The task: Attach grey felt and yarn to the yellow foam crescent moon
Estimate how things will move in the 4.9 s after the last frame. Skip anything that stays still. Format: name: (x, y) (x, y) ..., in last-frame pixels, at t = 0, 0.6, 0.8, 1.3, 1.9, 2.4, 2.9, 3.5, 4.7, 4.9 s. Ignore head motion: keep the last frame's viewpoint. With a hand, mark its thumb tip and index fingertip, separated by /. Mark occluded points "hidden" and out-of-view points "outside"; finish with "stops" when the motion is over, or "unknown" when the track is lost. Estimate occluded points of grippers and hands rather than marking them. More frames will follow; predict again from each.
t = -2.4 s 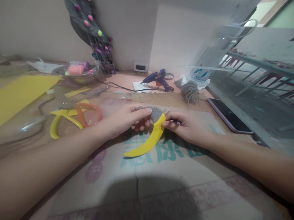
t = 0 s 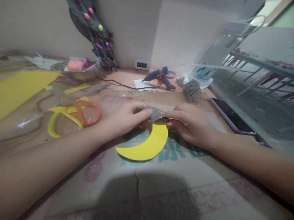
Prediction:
yellow crescent moon with grey yarn: (157, 141) (156, 142) (156, 142) (153, 140) (153, 141) (156, 142) (154, 142) (153, 142) (157, 131) (157, 130)
small dark thread snips: (164, 120) (164, 122) (164, 121) (164, 123) (163, 123) (164, 123) (163, 124) (163, 125) (179, 120) (179, 120)
left hand: (153, 112)/(146, 122) (153, 113)/(146, 123) (153, 112)/(147, 123) (153, 113)/(148, 124) (154, 114)/(147, 124) (153, 114)/(147, 124) (154, 115)/(148, 126) (155, 116)/(147, 127) (159, 115)/(150, 125) (159, 113)/(148, 125)
right hand: (169, 121)/(162, 117) (169, 122)/(162, 117) (169, 122)/(162, 118) (169, 122)/(162, 119) (169, 123)/(163, 120) (168, 125)/(162, 117) (168, 125)/(162, 121) (168, 126)/(161, 123) (164, 120)/(170, 129) (163, 121)/(169, 129)

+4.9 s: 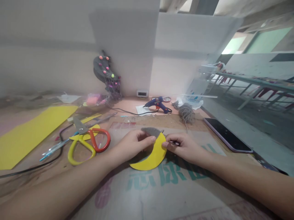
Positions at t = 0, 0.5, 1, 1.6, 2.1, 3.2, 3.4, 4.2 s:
yellow crescent moon with grey yarn: (157, 153) (157, 154) (157, 155) (157, 155) (157, 156) (157, 156) (158, 159) (157, 161)
small dark thread snips: (174, 143) (174, 144) (173, 144) (173, 145) (174, 144) (173, 144) (175, 142) (164, 143)
right hand: (161, 145)/(168, 152) (161, 146)/(167, 152) (161, 146)/(169, 152) (161, 147)/(170, 154) (161, 145)/(169, 152) (160, 146)/(167, 152) (164, 144)/(166, 143) (165, 145)/(163, 142)

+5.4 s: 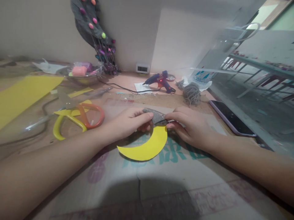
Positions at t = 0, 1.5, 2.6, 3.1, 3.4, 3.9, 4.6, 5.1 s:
yellow crescent moon with grey yarn: (157, 142) (155, 140) (156, 143) (155, 143) (155, 142) (156, 142) (157, 142) (156, 134)
small dark thread snips: (165, 122) (163, 123) (165, 122) (164, 124) (164, 124) (164, 122) (165, 122) (177, 122)
left hand: (154, 115)/(150, 129) (155, 115)/(151, 129) (154, 116)/(150, 130) (154, 116)/(150, 131) (153, 116)/(150, 130) (153, 116)/(150, 129) (153, 116)/(150, 129) (151, 109)/(149, 123)

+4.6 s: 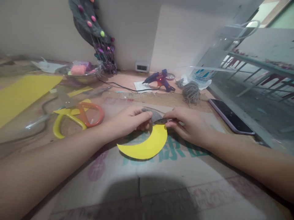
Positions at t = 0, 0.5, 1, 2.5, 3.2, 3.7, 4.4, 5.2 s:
yellow crescent moon with grey yarn: (157, 141) (156, 133) (157, 135) (155, 134) (154, 144) (153, 146) stops
small dark thread snips: (164, 120) (176, 121) (176, 121) (175, 123) (165, 121) (164, 123) (162, 123) (161, 124)
left hand: (152, 114)/(149, 127) (151, 108)/(148, 121) (158, 119)/(150, 128) (152, 111)/(147, 120) (153, 117)/(147, 127) (153, 120)/(148, 128) stops
right hand: (166, 124)/(164, 119) (164, 125)/(168, 122) (162, 123)/(164, 128) (162, 125)/(167, 130) (167, 125)/(162, 118) (165, 125)/(162, 121) stops

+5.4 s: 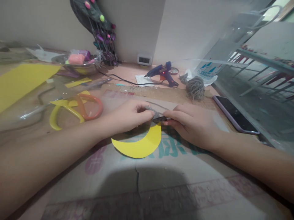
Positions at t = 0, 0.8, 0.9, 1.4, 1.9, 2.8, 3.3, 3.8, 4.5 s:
yellow crescent moon with grey yarn: (152, 141) (159, 134) (159, 130) (158, 127) (158, 129) (158, 129) (158, 131) (155, 136) (152, 137)
small dark thread snips: (163, 119) (179, 119) (179, 117) (179, 118) (179, 118) (179, 118) (179, 118) (167, 111) (165, 117)
left hand: (153, 115)/(148, 122) (154, 106)/(147, 116) (154, 103)/(148, 113) (158, 110)/(151, 119) (157, 103)/(150, 116) (160, 110)/(150, 121) (157, 107)/(150, 117) (154, 109)/(148, 118) (154, 111)/(148, 119)
right hand: (166, 120)/(164, 116) (167, 120)/(169, 120) (167, 119)/(167, 121) (164, 119)/(169, 126) (164, 119)/(171, 126) (165, 119)/(170, 125) (164, 119)/(171, 126) (172, 116)/(168, 109) (167, 120)/(163, 116)

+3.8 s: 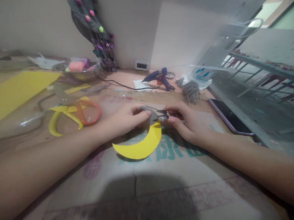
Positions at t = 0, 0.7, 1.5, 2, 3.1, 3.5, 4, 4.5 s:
yellow crescent moon with grey yarn: (152, 140) (150, 141) (151, 140) (151, 140) (148, 136) stops
small dark thread snips: (164, 115) (162, 121) stops
right hand: (168, 119)/(164, 113) (164, 124)/(159, 120) stops

